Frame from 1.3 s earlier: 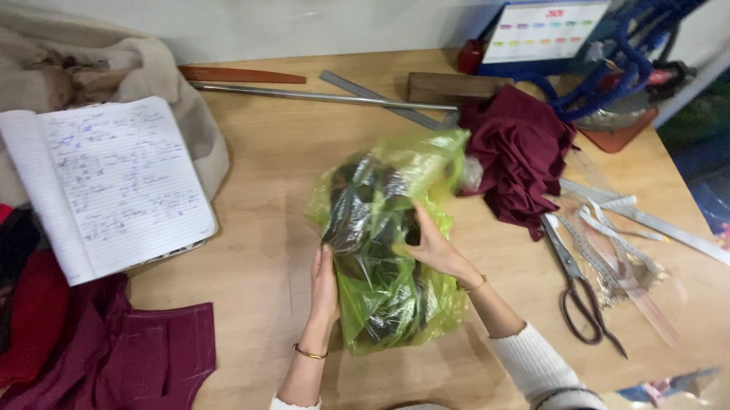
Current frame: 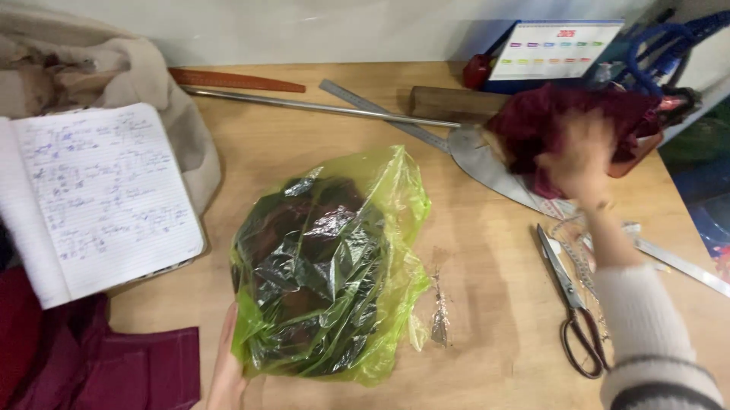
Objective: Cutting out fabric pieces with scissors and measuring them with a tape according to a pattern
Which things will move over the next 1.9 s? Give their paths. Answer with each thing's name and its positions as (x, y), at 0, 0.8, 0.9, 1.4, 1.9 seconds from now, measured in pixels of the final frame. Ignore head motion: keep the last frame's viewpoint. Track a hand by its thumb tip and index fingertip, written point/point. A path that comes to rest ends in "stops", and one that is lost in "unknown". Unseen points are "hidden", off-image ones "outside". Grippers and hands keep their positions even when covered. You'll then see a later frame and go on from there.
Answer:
green plastic bag: (325, 271) (327, 180) (329, 147) (338, 95) (311, 144)
crumpled maroon cloth: (570, 131) (557, 137) stops
bunch of maroon satin fabric scraps: hidden hidden hidden (343, 217) (354, 238)
left hand: (231, 301)/(242, 289) (280, 63)/(282, 33) (290, 8)/outside outside (279, 90)/(213, 70)
right hand: (540, 159)/(563, 115) (416, 236)/(421, 210) (415, 242)/(420, 217) (362, 192)/(350, 174) (428, 160)/(422, 175)

